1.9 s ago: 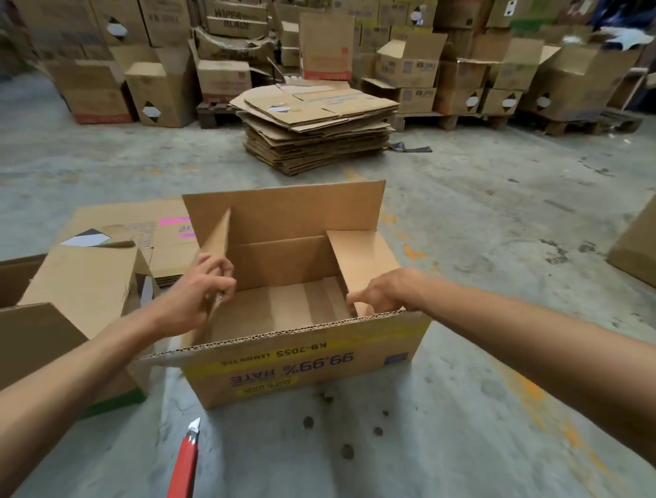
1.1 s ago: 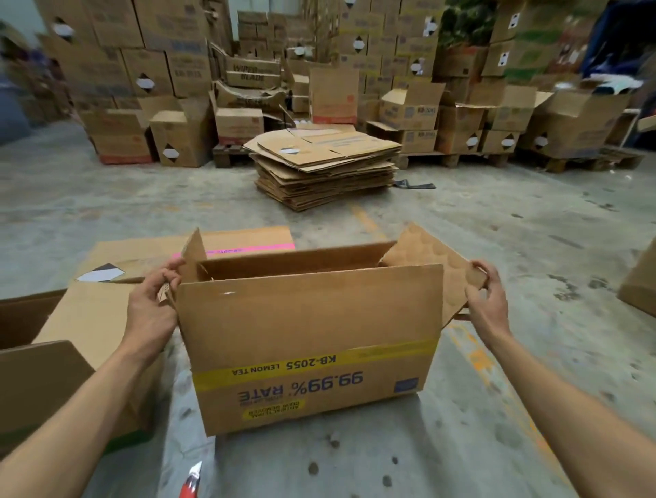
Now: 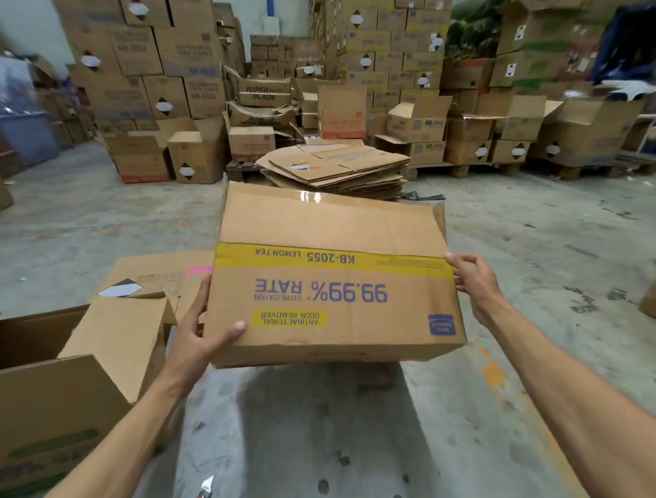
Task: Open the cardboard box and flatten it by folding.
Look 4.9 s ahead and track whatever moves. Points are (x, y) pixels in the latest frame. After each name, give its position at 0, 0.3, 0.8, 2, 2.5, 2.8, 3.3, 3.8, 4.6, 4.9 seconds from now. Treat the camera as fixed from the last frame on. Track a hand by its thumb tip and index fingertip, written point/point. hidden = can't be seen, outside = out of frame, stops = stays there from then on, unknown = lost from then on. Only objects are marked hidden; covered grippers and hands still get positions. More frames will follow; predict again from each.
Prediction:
yellow-striped cardboard box: (333, 279) (331, 338) (331, 347) (332, 346) (331, 333) (332, 332) (310, 330) (320, 326) (362, 363) (361, 373)
left hand: (247, 323)/(219, 274) (224, 261)/(217, 251) (223, 308)/(209, 335) (254, 366)/(237, 380) (284, 361)/(278, 352) (205, 392)/(208, 383) (198, 398)/(204, 388) (196, 364)/(218, 358) (249, 427)/(189, 437) (306, 383)/(290, 364)
right hand: (444, 253)/(454, 258) (436, 271)/(437, 264) (459, 274)/(451, 292) (422, 385)/(436, 369) (466, 392)/(460, 387) (472, 359)/(474, 342) (396, 316)/(406, 283) (433, 305)/(421, 277) (373, 405)/(381, 380) (377, 431)/(375, 399)

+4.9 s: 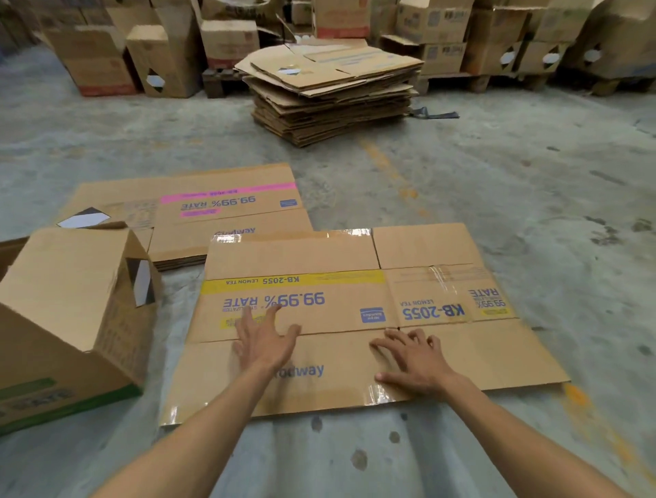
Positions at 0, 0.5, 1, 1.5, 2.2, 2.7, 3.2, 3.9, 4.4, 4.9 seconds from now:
yellow-striped cardboard box: (359, 313) (359, 308) (358, 304) (365, 305) (372, 320) (387, 256) (307, 135) (172, 133) (180, 180) (178, 182)
left hand: (297, 324)/(279, 304) (312, 330)/(300, 306) (326, 308)/(313, 285) (299, 319)/(274, 297) (223, 328)/(174, 354) (181, 192)/(137, 193) (97, 73)/(50, 82) (13, 153)/outside (118, 239)/(107, 229) (117, 249)/(112, 223)
right hand: (375, 372)/(373, 339) (376, 319)/(384, 293) (378, 300)/(382, 277) (401, 301)/(409, 280) (509, 326)/(548, 356) (550, 286)/(553, 319) (457, 161)/(470, 184) (294, 142)/(311, 159) (262, 216)/(278, 196) (244, 236)/(264, 209)

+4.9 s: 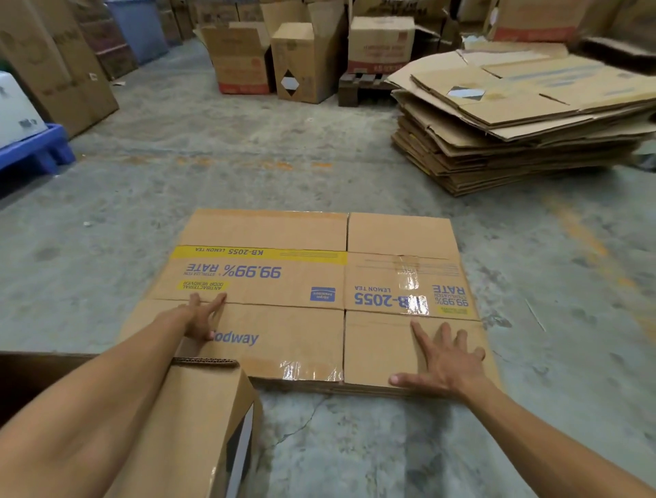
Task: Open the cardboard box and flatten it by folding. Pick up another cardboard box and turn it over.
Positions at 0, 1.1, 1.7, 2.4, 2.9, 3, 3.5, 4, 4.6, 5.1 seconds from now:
yellow-striped cardboard box: (318, 293) (218, 390) stops
green-striped cardboard box: (169, 431) (169, 431) outside (334, 456) (319, 487) outside (309, 483) outside (324, 438) (331, 472)
left hand: (217, 333)/(219, 289) outside outside outside outside outside outside outside outside outside
right hand: (390, 379)/(416, 319) outside outside outside outside outside outside outside outside outside

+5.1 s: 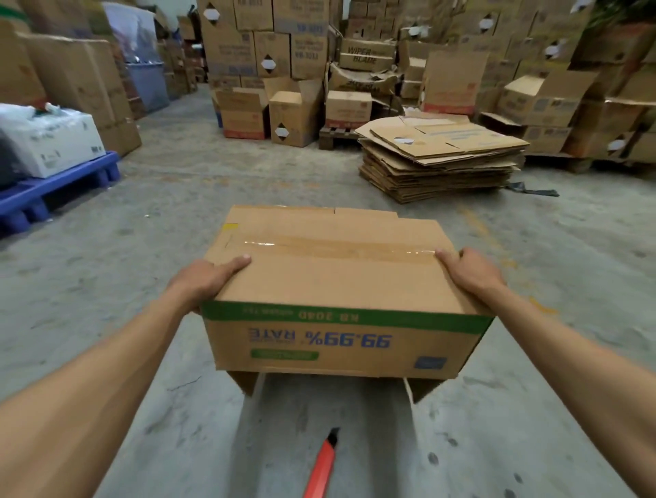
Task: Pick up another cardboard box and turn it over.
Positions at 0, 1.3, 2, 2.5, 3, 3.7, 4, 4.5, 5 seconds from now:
green-striped cardboard box: (338, 298) (334, 315) (335, 314) (338, 288) (340, 264) (330, 273) (331, 297) (333, 325) (333, 332)
left hand: (252, 254)/(228, 279) (260, 326)/(223, 319) (261, 320)/(225, 307) (204, 303)/(224, 308) (236, 281)/(248, 282) (224, 300)/(230, 290) (225, 331)/(233, 326) (229, 314)/(238, 335) (250, 314)/(241, 292)
right hand: (438, 247)/(456, 268) (390, 322)/(401, 293) (418, 274)/(451, 281) (459, 306)/(432, 312) (445, 282)/(434, 286) (434, 286)/(425, 288) (430, 322)/(418, 322) (442, 310)/(428, 331) (415, 313)/(416, 297)

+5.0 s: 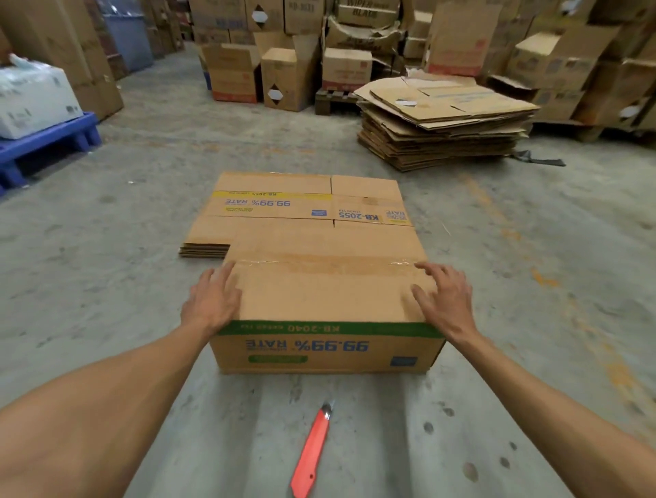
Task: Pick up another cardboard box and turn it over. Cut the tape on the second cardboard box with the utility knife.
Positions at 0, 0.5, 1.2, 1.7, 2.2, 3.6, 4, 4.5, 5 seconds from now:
green-striped cardboard box: (328, 303) (332, 302) (342, 321) (359, 343) (357, 334) stops
red utility knife: (312, 450) (312, 469) (312, 290) (274, 286) (269, 283) (367, 296) (357, 291) (441, 292) (441, 294)
left hand: (239, 284)/(230, 261) (266, 309)/(224, 280) (266, 310)/(228, 291) (259, 298)/(245, 305) (251, 298)/(241, 310) (244, 296)/(233, 301) (326, 293)/(315, 264) (335, 300)/(315, 277) (437, 309)/(410, 281)
right hand: (416, 284)/(417, 267) (285, 453)/(314, 424) (307, 292)/(303, 284) (267, 282)/(262, 277) (262, 279)/(255, 276) (370, 292)/(355, 287) (366, 286)/(352, 286) (453, 290)/(435, 289) (467, 288)/(447, 288)

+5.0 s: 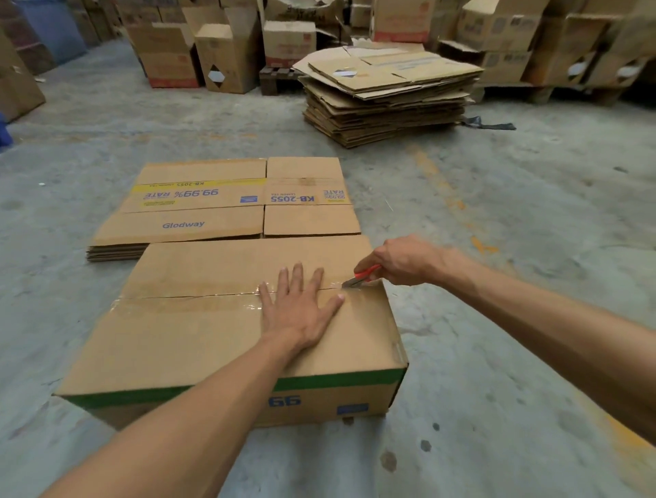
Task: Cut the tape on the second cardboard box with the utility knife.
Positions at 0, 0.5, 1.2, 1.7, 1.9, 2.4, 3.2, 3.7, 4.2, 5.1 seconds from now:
red utility knife: (365, 275) (403, 282) (416, 292) (423, 289) (413, 291) (407, 296) (404, 289) (402, 288) (402, 285) (407, 322)
left hand: (341, 293)/(319, 265) (342, 298)/(321, 267) (342, 301)/(322, 270) (358, 278)/(357, 266) (358, 258)/(374, 255) (355, 250)/(370, 256) (357, 251)/(369, 256) (364, 252)/(370, 259) (361, 253)/(368, 257) (368, 250)/(366, 257)
right hand: (375, 266)/(357, 269) (410, 275)/(391, 272) (417, 291)/(402, 285) (412, 280)/(403, 279) (406, 277)/(397, 276) (399, 280)/(389, 279) (401, 279)/(391, 273) (400, 280)/(390, 273) (400, 277)/(389, 270) (406, 315)/(390, 311)

